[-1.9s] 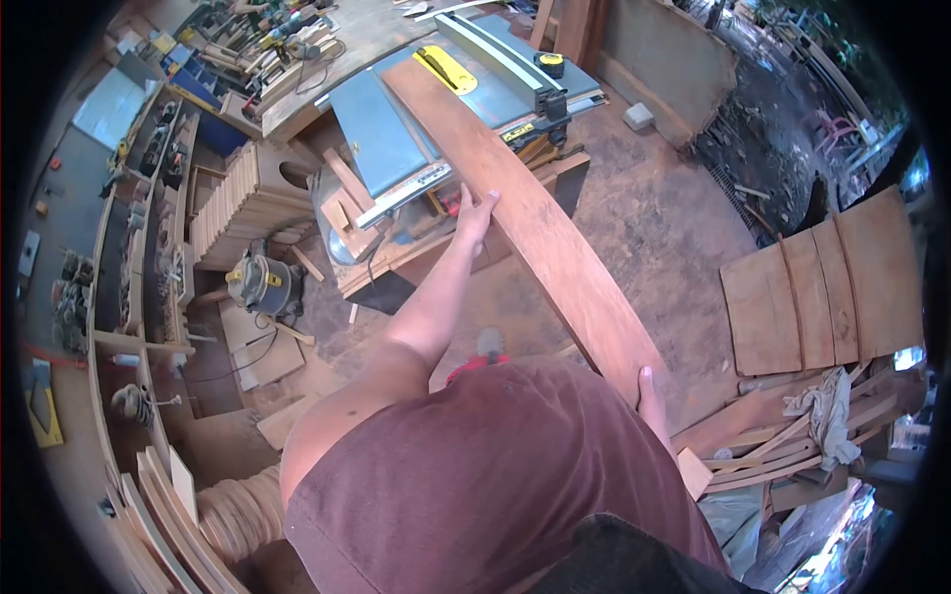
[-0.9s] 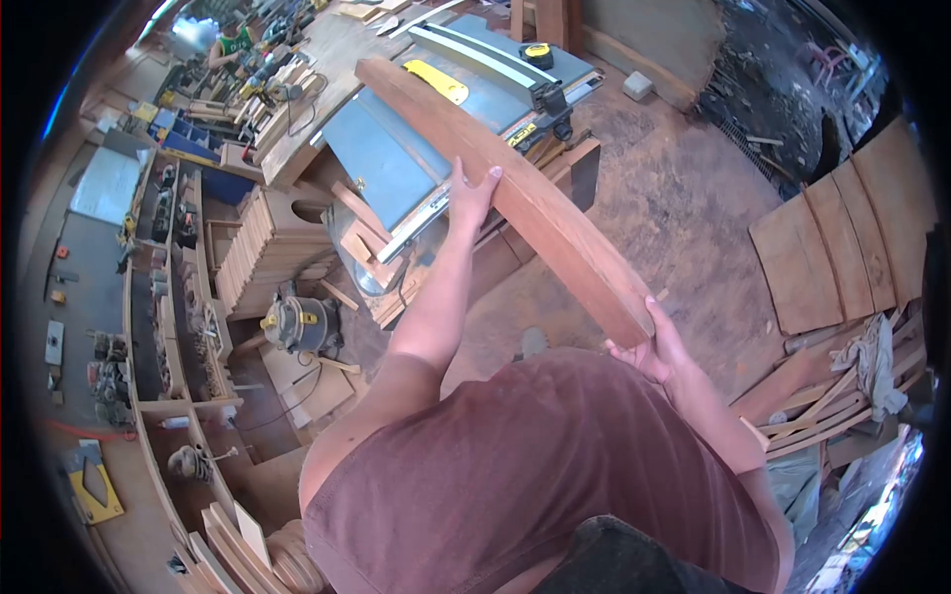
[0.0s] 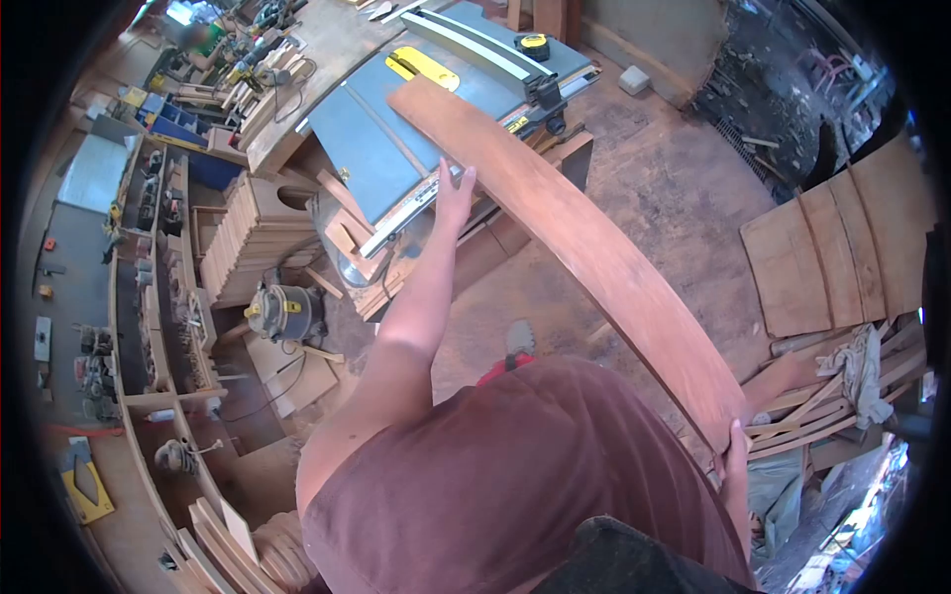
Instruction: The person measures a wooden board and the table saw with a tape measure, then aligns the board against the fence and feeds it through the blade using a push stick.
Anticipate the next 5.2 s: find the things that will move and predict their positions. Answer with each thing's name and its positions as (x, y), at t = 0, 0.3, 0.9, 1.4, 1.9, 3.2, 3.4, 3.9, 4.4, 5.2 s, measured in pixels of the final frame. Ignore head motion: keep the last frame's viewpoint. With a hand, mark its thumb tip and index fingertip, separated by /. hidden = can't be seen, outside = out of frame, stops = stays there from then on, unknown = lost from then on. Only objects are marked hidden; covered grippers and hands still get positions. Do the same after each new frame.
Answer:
long reddish wooden board: (576, 230) (616, 235) (615, 217) (608, 211) (611, 209) (624, 209) (620, 204) (612, 192) (607, 194) (619, 203)
left hand: (469, 166)/(444, 159) (525, 155)/(484, 143) (519, 128)/(485, 117) (509, 126)/(476, 117) (516, 127)/(482, 116) (512, 146)/(494, 138) (527, 210)/(520, 205) (435, 202)/(445, 198) (430, 204)/(443, 202) (459, 219)/(484, 223)
right hand: (737, 417)/(724, 405) (762, 434)/(747, 425) (767, 398)/(752, 394) (765, 392)/(749, 390) (767, 396)/(751, 391) (771, 398)/(757, 396) (772, 399)/(760, 398) (773, 399)/(757, 395) (771, 401)/(755, 398) (773, 422)/(760, 421)

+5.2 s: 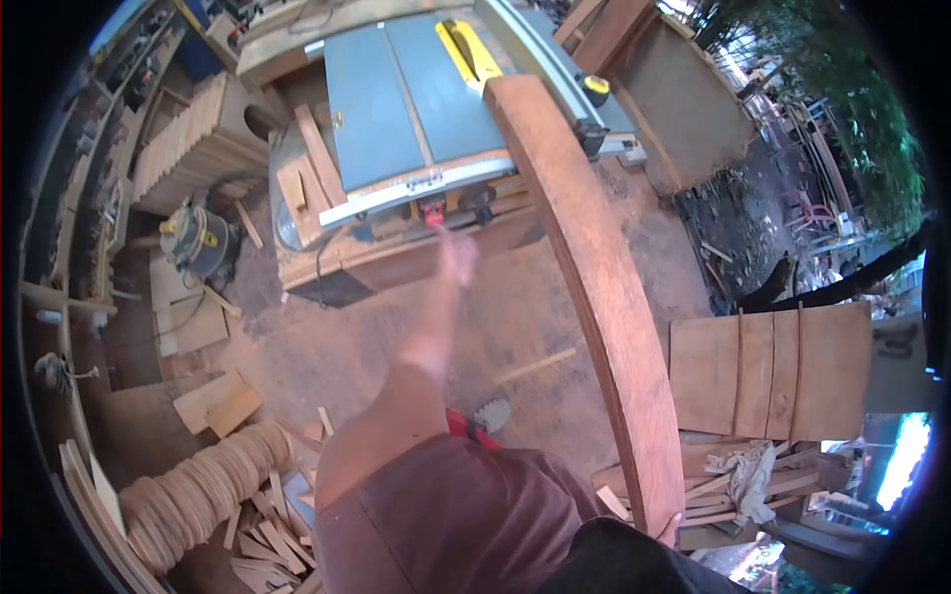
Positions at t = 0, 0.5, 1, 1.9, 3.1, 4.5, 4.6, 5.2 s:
long reddish wooden board: (602, 275) (564, 307) (413, 172) (333, 130) stops
black push stick: hidden hidden hidden hidden hidden outside (645, 8) (577, 169)
yellow and black tape measure: (594, 89) (594, 89) (594, 89) (604, 84) (517, 15) (535, 20) stops
left hand: (433, 223)/(458, 238) (546, 282)/(537, 276) (481, 238)/(438, 223) (644, 115)/(641, 94) (530, 9)/outside (698, 182)/(694, 188) (700, 199)/(695, 205) (685, 365)/(678, 379)
right hand: (680, 511)/(664, 506) (678, 500)/(668, 491) (569, 361)/(553, 347) (692, 272)/(688, 276) outside (635, 10)/(632, 10) (657, 42)/(653, 45) (627, 265)/(622, 251)

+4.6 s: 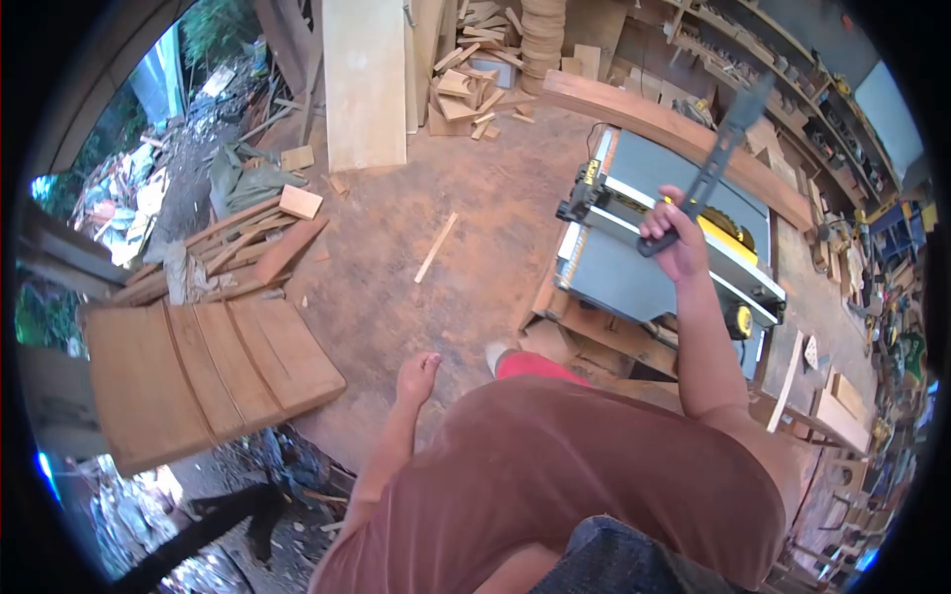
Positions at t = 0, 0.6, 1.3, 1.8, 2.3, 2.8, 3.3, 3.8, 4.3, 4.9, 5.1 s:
long reddish wooden board: (687, 138) (687, 138) (687, 138) (666, 153) (572, 126) (467, 126) (473, 139) (493, 149) (476, 170) (477, 170) (474, 162)
black push stick: (712, 168) (566, 55) (564, 147) (549, 136) (371, 117) (286, 115) (299, 111) (298, 119) (290, 116) stops
left hand: (438, 354)/(435, 355) (349, 215)/(346, 213) (551, 60)/(565, 61) (602, 94)/(618, 110) (514, 89)/(524, 104) (554, 122)/(588, 126) (590, 147)/(625, 152) (608, 162)/(641, 176) (577, 160)/(578, 166) (616, 151)/(613, 167) (609, 160)/(607, 173)
right hand: (671, 202)/(664, 187) (502, 76)/(510, 79) (520, 125)/(511, 133) (530, 108)/(525, 115) (402, 107)/(400, 122) (319, 99)/(320, 112) (324, 96)/(326, 111) (323, 104)/(329, 117) (316, 102)/(318, 119) stops

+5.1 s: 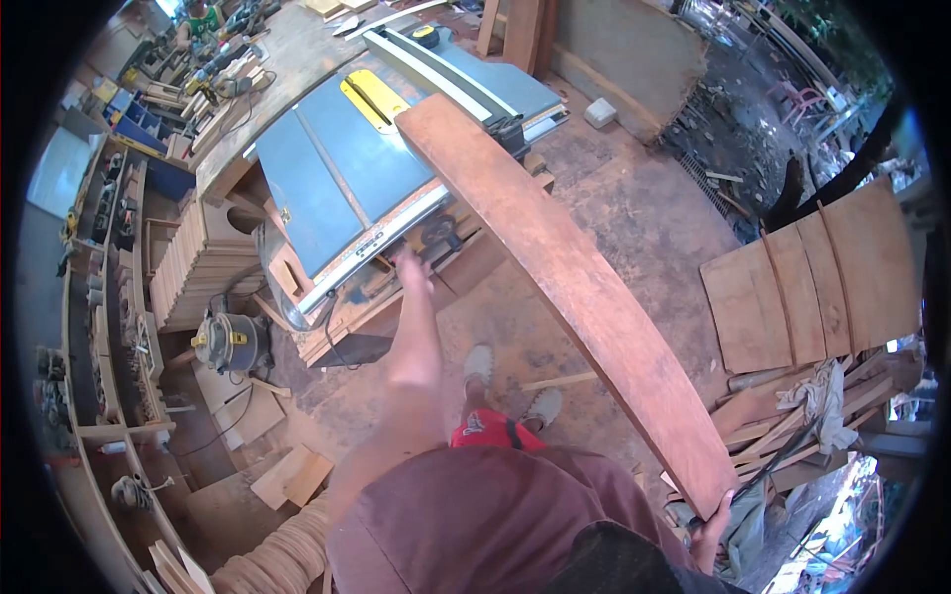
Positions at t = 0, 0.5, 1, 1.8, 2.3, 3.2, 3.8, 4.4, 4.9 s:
long reddish wooden board: (580, 282) (582, 280) (573, 272) (554, 257) (531, 234) (508, 207) (483, 191) (459, 166) (448, 152)
black push stick: (762, 472) (766, 459) (761, 449) (754, 424) (739, 410) (721, 383) (704, 359) (679, 327) (662, 301)
left hand: (395, 244)/(404, 243) (462, 178)/(435, 166) (445, 160)/(419, 151) (427, 137)/(424, 145) (430, 145)/(424, 150) (436, 146)/(422, 151) stops
right hand: (733, 488)/(720, 479) (732, 480)/(720, 473) (723, 468)/(710, 463) (712, 444)/(698, 441) (699, 425)/(686, 422) (681, 390)/(668, 388) (662, 360)/(651, 358) (639, 322)/(636, 321) (616, 292)/(611, 301)

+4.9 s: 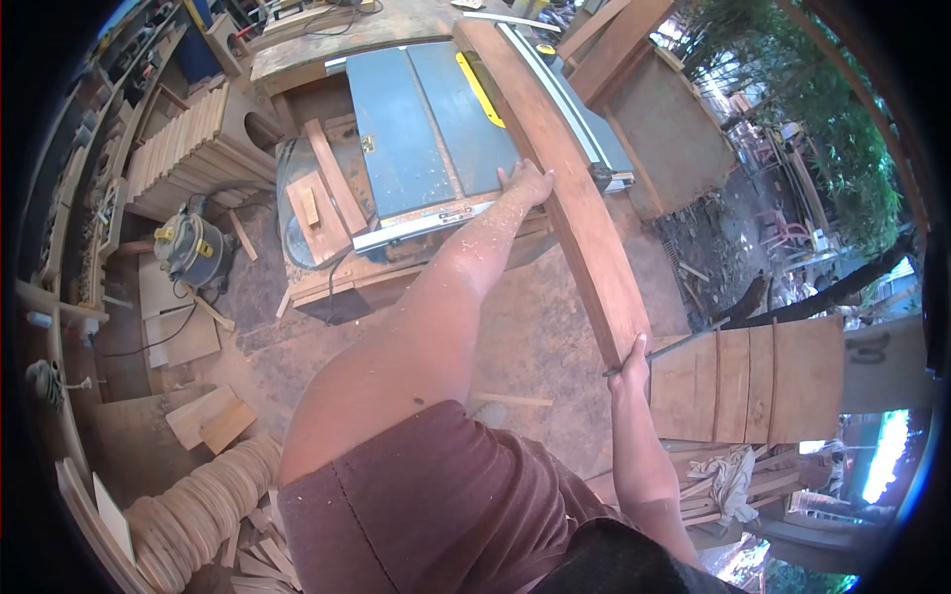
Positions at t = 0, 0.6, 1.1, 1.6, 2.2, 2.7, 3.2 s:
long reddish wooden board: (572, 175) (558, 151) (546, 138) (550, 159) (547, 141) (568, 182) (591, 237)
black push stick: (672, 347) (659, 314) (651, 287) (648, 285) (657, 304) (668, 337) (678, 382)
left hand: (551, 168)/(525, 157) (551, 168)/(525, 157) (552, 170)/(525, 158) (494, 263)/(497, 264) (478, 252)/(483, 261) (430, 398)/(420, 389) (410, 427)/(396, 418)
right hand: (645, 331)/(629, 337) (632, 294)/(619, 306) (623, 264)/(607, 277) (620, 263)/(607, 269) (625, 281)/(614, 289) (636, 315)/(621, 322) (650, 366)/(636, 368)

